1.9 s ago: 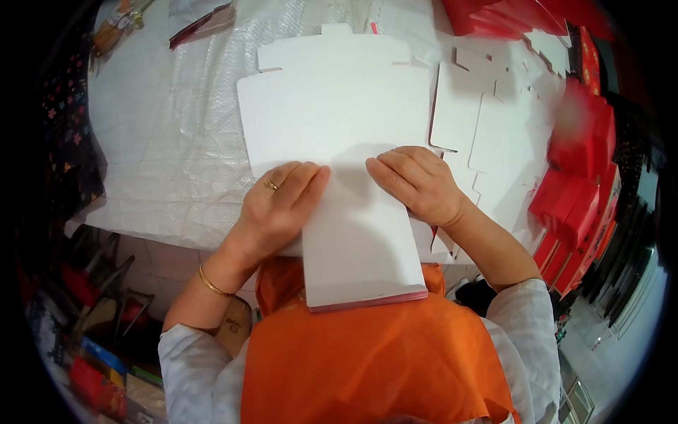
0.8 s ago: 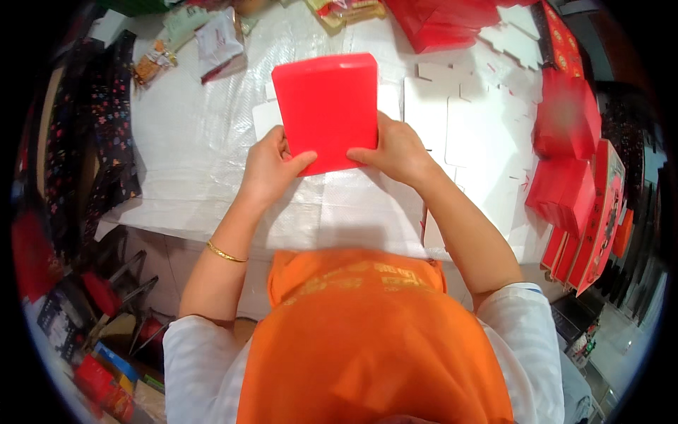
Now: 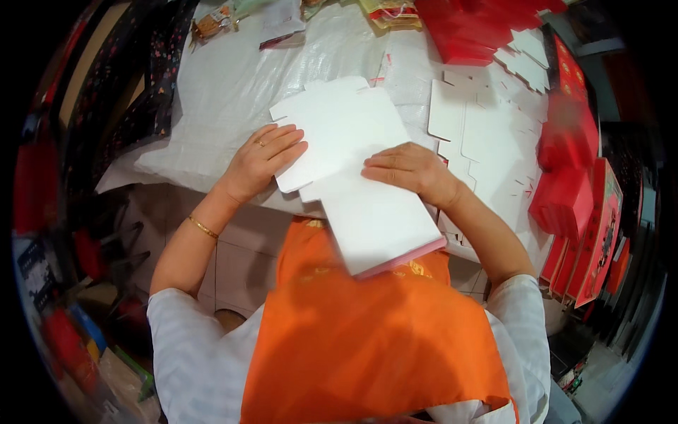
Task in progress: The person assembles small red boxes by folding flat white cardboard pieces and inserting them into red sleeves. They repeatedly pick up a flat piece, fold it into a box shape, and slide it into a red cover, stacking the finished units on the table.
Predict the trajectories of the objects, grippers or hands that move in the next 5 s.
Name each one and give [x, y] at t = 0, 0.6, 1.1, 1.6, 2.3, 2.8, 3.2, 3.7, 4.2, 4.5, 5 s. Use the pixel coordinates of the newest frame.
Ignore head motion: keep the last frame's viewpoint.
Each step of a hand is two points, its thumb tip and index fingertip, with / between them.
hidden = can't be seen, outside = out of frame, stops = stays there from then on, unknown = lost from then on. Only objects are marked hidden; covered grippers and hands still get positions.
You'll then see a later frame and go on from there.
stack of red-and-white cardboard box blanks: [350, 161] [377, 150] [381, 154] [381, 141] [380, 147] [380, 146] [384, 142] [386, 136] [389, 132] [388, 137] [388, 131]
left hand: [285, 157]/[301, 144] [338, 192]/[348, 181] [340, 197]/[351, 188] [346, 186]/[339, 167] [327, 187]/[340, 172] [329, 188]/[339, 180] [332, 184]/[342, 176] [338, 183]/[346, 176] [342, 180]/[353, 172] [345, 188]/[352, 183] [350, 187]/[348, 181]
right hand: [393, 181]/[372, 171] [382, 224]/[374, 193] [376, 206]/[372, 195] [370, 182]/[377, 176] [364, 197]/[373, 188] [371, 201]/[366, 189] [367, 196]/[375, 187] [368, 190]/[374, 185] [365, 184]/[375, 176] [375, 197]/[381, 193] [373, 185]/[380, 182]

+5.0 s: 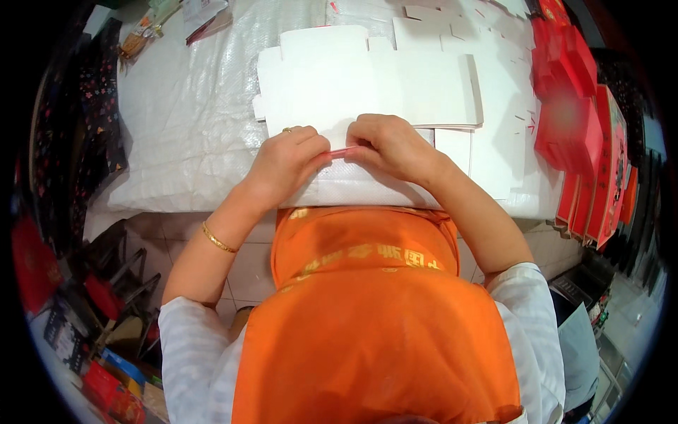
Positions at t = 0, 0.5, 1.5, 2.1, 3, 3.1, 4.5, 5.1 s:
stack of red-and-white cardboard box blanks: [353, 87] [374, 77] [366, 75] [346, 102] [344, 106] [345, 104] [350, 99] [352, 103]
left hand: [324, 161]/[320, 156] [326, 141]/[311, 144] [290, 136]/[289, 100] [285, 169]/[293, 157] [288, 171]/[288, 166] [288, 172]/[286, 164] [313, 169]/[310, 163] [308, 166]/[319, 158]
right hand: [351, 153]/[359, 147] [327, 147]/[331, 146] [329, 140]/[328, 132] [364, 162]/[355, 157] [356, 161]/[349, 156] [353, 161]/[348, 156] [350, 160]/[353, 150] [365, 161]/[364, 150]

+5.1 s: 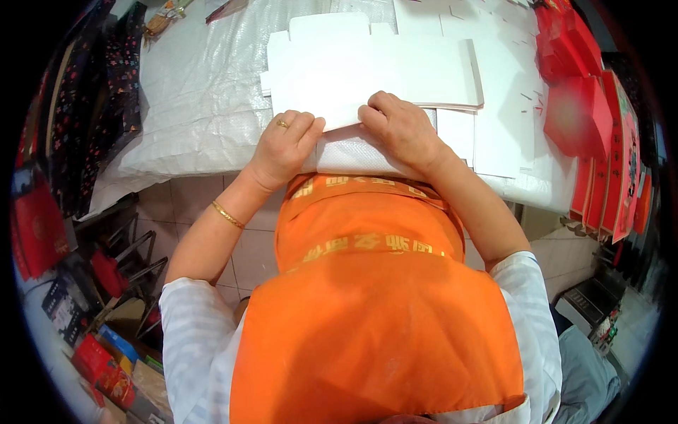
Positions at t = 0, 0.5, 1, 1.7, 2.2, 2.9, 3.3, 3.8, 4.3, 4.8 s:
stack of red-and-white cardboard box blanks: [355, 72] [357, 74] [353, 68] [356, 58] [358, 55] [358, 60] [352, 61] [347, 60] [343, 57] [338, 57]
left hand: [312, 132]/[322, 122] [319, 136]/[322, 130] [319, 132]/[316, 127] [343, 126]/[325, 125] [336, 121]/[329, 115] [325, 128]/[316, 119] [327, 133]/[320, 119] [332, 120]/[345, 95] [343, 113]/[341, 108] [356, 111]/[358, 104]
right hand: [369, 130]/[368, 118] [372, 136]/[372, 129] [369, 125]/[377, 125] [354, 130]/[373, 113] [367, 126]/[377, 112] [391, 115]/[391, 100] [388, 114]/[383, 99] [379, 116]/[377, 107] [368, 91]/[370, 81] [372, 98]/[365, 84]

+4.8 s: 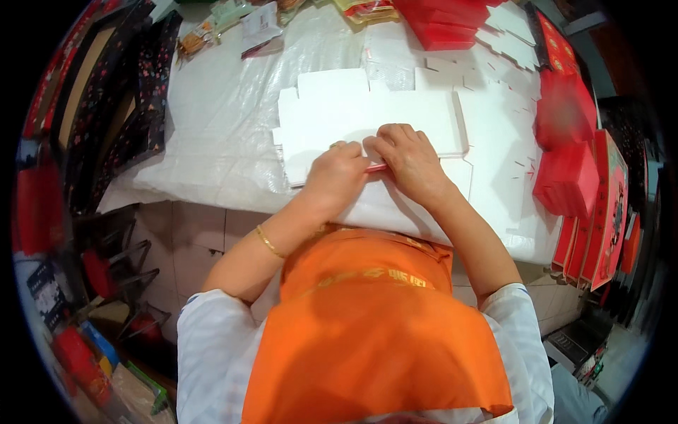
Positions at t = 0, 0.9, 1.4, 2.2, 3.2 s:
stack of red-and-white cardboard box blanks: [358, 120] [325, 147] [354, 131] [352, 133] [354, 124]
left hand: [367, 172]/[370, 166] [287, 197]/[297, 183] [347, 198]/[353, 181] [322, 184]/[323, 154] [328, 183]/[331, 172]
right hand: [383, 162]/[379, 148] [378, 135]/[351, 124] [371, 206]/[360, 173] [372, 195]/[360, 174] [362, 186]/[369, 179]

